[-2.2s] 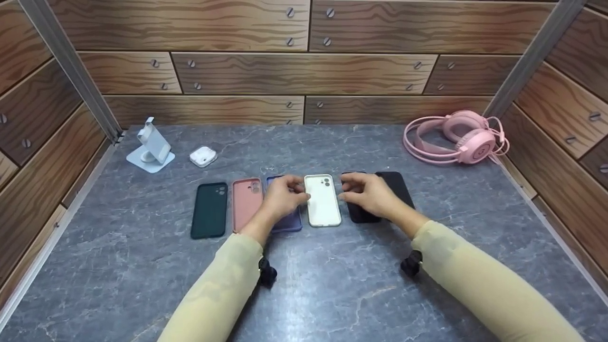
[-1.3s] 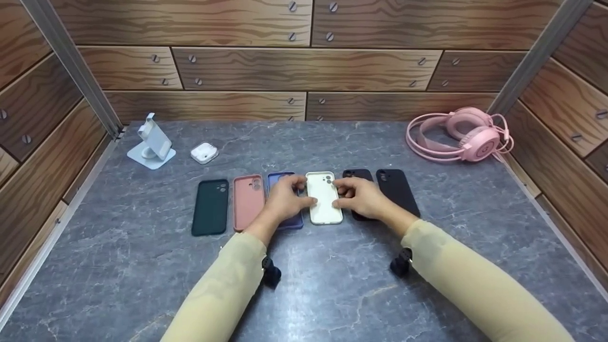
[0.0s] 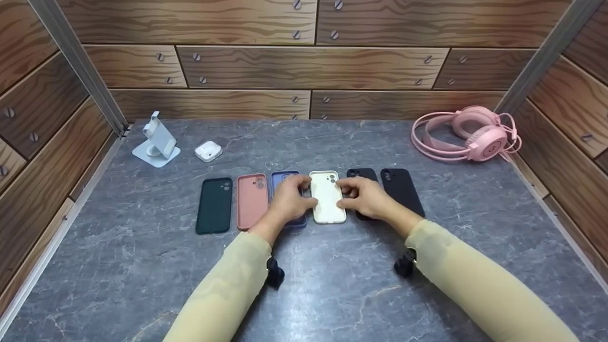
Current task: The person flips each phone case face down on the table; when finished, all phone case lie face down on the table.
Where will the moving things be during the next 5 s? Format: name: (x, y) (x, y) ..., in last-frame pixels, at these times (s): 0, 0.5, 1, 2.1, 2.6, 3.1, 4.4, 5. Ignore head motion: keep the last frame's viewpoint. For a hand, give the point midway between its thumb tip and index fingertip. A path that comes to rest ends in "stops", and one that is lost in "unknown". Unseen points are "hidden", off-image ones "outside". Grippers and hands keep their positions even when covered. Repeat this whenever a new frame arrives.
left hand: (322, 195) (321, 193) (322, 190) (325, 189) (330, 187) (336, 185) (345, 187) (347, 189)
right hand: (345, 197) (344, 199) (344, 200) (342, 200) (342, 196) (344, 186) (345, 180) (347, 181)

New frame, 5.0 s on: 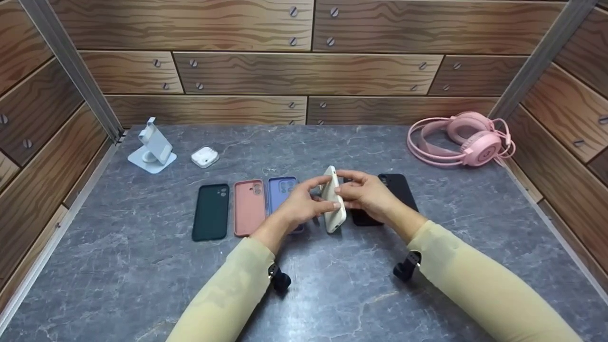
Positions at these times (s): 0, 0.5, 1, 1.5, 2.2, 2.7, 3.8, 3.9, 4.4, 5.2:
cream white phone case: (333, 199) (329, 196) (330, 188) (332, 186) (331, 187) (331, 192) (330, 198) stops
left hand: (344, 194) (335, 191) (333, 187) (333, 186) (327, 184) (327, 188) (326, 193) stops
right hand: (344, 187) (343, 183) (347, 178) (351, 176) (350, 181) (349, 187) (349, 195) stops

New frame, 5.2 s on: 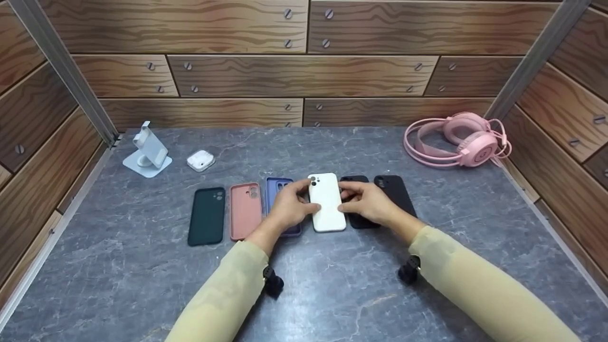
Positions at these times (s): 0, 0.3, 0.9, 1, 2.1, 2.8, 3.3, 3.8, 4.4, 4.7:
left hand: (324, 197) (324, 197) (322, 197) (322, 197) (306, 183) (277, 193) (276, 200) (279, 204) stops
right hand: (346, 199) (346, 200) (344, 202) (344, 202) (346, 200) (325, 193) (303, 200) (303, 204) stops

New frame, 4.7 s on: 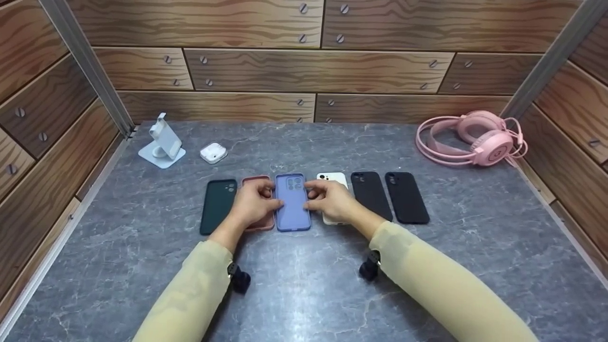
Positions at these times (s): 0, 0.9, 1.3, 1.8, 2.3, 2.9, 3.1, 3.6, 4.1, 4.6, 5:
left hand: (290, 198) (287, 198) (286, 197) (287, 196) (287, 192) (289, 189) (291, 188) (291, 187) (291, 187) (296, 187) (303, 188)
right hand: (313, 200) (313, 201) (313, 201) (312, 201) (313, 202) (313, 202) (312, 203) (312, 202) (312, 196) (310, 191) (312, 188)

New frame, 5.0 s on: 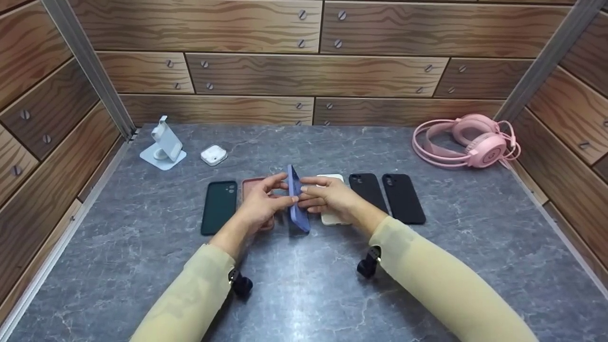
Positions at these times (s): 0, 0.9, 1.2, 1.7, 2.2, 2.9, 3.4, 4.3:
lavender blue phone case: (297, 199) (300, 200) (301, 200) (301, 200) (302, 200) (299, 196) (298, 187) (294, 190)
left hand: (302, 190) (310, 195) (312, 196) (313, 196) (314, 196) (307, 192) (301, 185) (294, 185)

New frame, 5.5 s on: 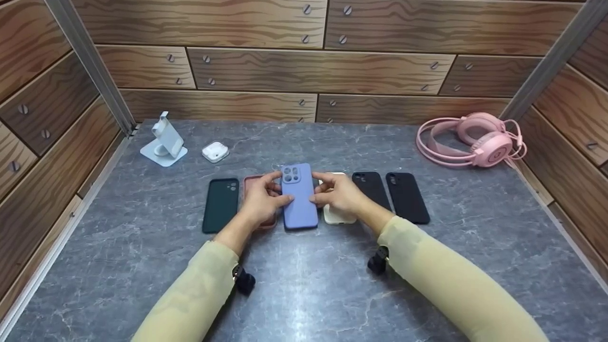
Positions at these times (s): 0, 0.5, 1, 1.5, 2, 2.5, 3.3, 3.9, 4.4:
left hand: (296, 189) (297, 192) (296, 193) (297, 194) (297, 195) (298, 196) (294, 189) (261, 184) (255, 191)
right hand: (320, 190) (320, 194) (320, 194) (319, 193) (319, 195) (319, 196) (318, 196) (307, 188) (285, 191)

